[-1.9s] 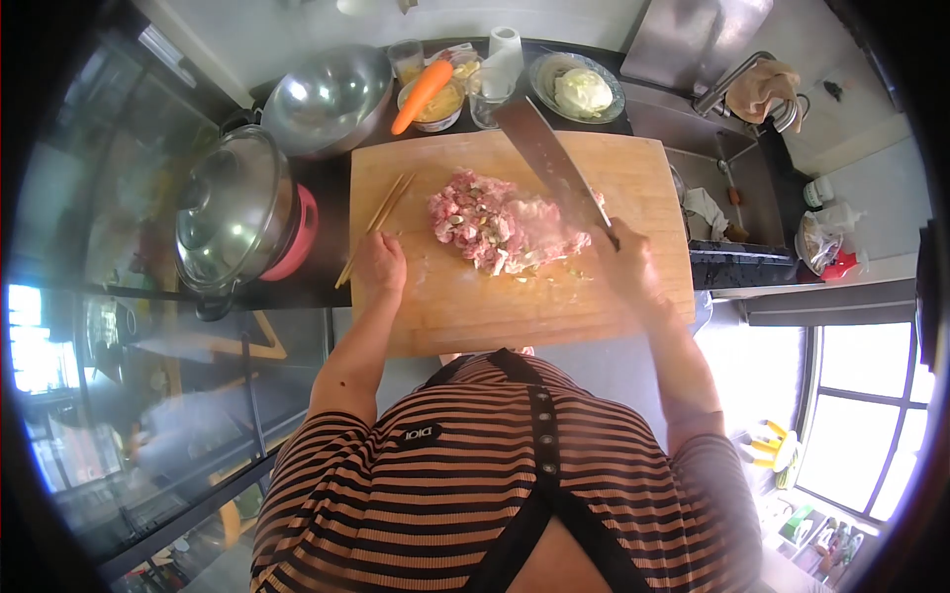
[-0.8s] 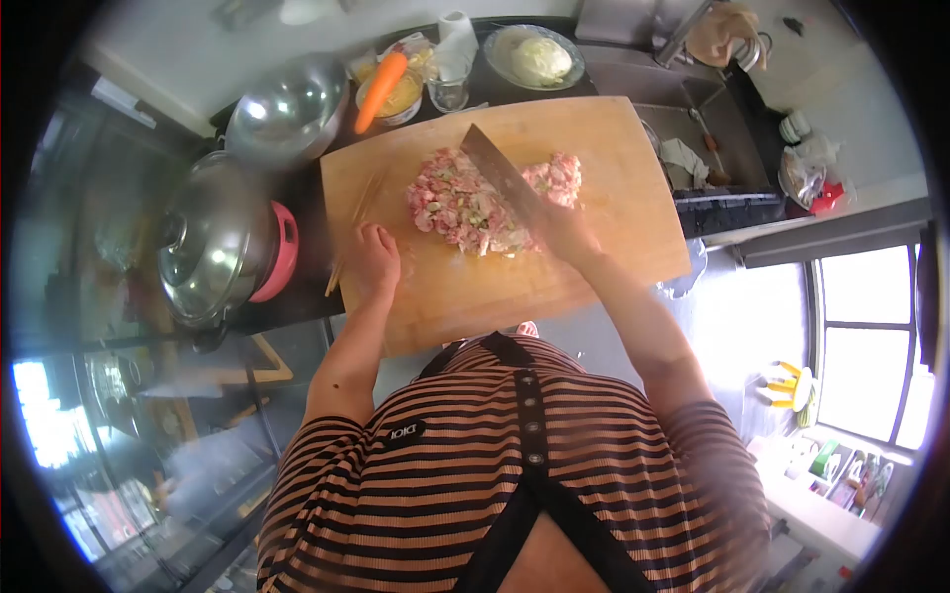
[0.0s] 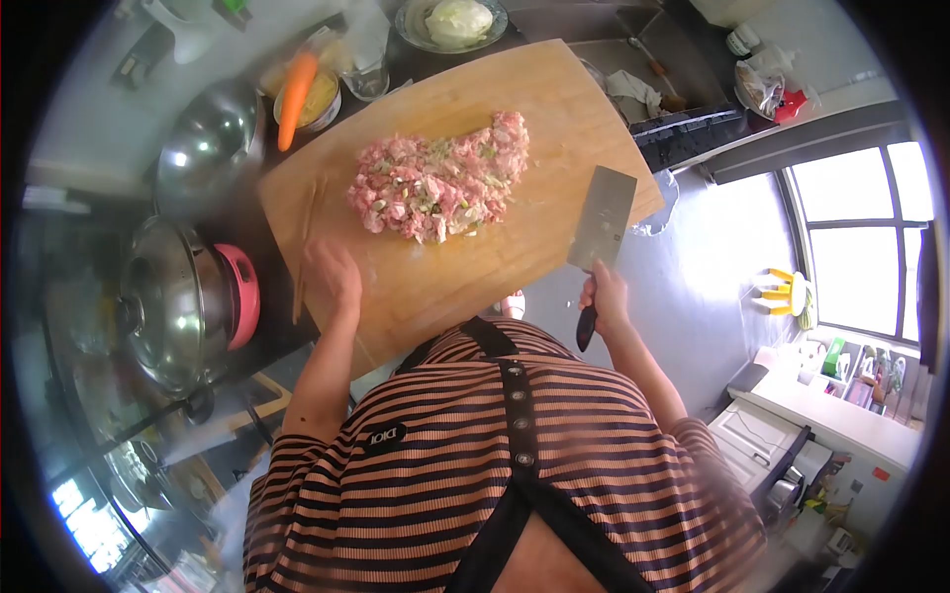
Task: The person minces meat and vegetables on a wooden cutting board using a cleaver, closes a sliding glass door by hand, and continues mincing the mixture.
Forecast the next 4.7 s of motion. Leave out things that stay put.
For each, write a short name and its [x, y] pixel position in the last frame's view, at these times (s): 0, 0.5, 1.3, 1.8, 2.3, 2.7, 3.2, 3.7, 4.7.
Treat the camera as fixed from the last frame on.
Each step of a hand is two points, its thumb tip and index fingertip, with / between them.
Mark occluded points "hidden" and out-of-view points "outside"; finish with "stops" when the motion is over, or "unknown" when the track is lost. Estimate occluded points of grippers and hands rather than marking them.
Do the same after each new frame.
steel cleaver with black handle: [600, 237] [523, 163] [462, 132] [461, 121] [439, 111] [438, 100] [444, 168] [449, 145] [449, 159]
right hand: [597, 258]/[589, 271] [514, 199]/[510, 213] [503, 159]/[513, 162] [509, 146]/[516, 147] [495, 149]/[500, 147] [492, 148]/[499, 146] [490, 177]/[500, 174] [498, 165]/[504, 162] [492, 177]/[502, 174]

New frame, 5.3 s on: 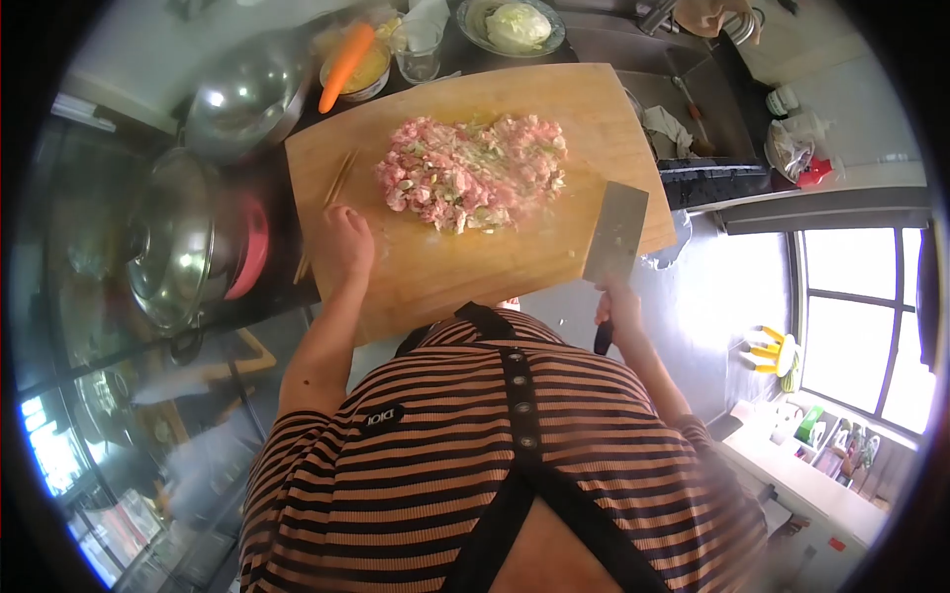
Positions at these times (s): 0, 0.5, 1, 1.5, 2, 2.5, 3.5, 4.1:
steel cleaver with black handle: [613, 249] [576, 229] [546, 170] [494, 100] [492, 129] [495, 144] [508, 115] [474, 147]
pile of minced meat and vegetables: [469, 173] [469, 173] [469, 173] [469, 173] [469, 173] [469, 173] [461, 173] [447, 179]
right hand: [610, 271]/[601, 287] [558, 242]/[547, 257] [518, 203]/[511, 218] [529, 163]/[538, 167] [529, 175]/[536, 168] [536, 180]/[542, 181] [552, 150]/[562, 151] [520, 193]/[530, 194]

